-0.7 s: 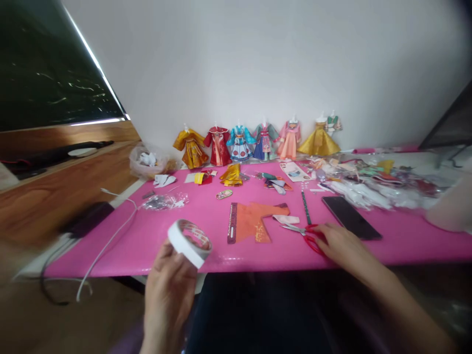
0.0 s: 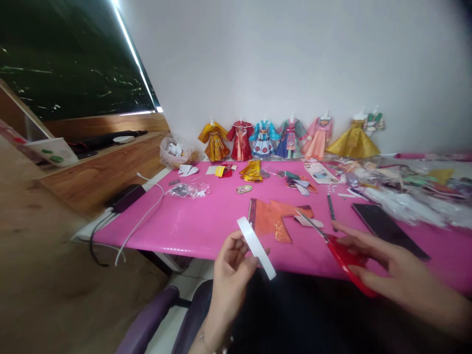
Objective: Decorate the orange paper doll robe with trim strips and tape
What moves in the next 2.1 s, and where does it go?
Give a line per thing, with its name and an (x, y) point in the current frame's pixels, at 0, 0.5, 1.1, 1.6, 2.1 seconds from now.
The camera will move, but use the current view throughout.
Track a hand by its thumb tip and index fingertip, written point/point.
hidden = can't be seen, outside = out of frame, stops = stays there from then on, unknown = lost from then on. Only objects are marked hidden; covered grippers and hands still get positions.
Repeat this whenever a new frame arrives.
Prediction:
red-handled scissors: (333, 246) (302, 304) (303, 302) stops
left hand: (258, 252)/(250, 235) (250, 245)/(240, 229) (259, 250)/(248, 234) stops
right hand: (345, 263)/(330, 229) (316, 321)/(284, 318) (303, 316)/(281, 311) (301, 322)/(282, 313) (301, 325)/(281, 315)

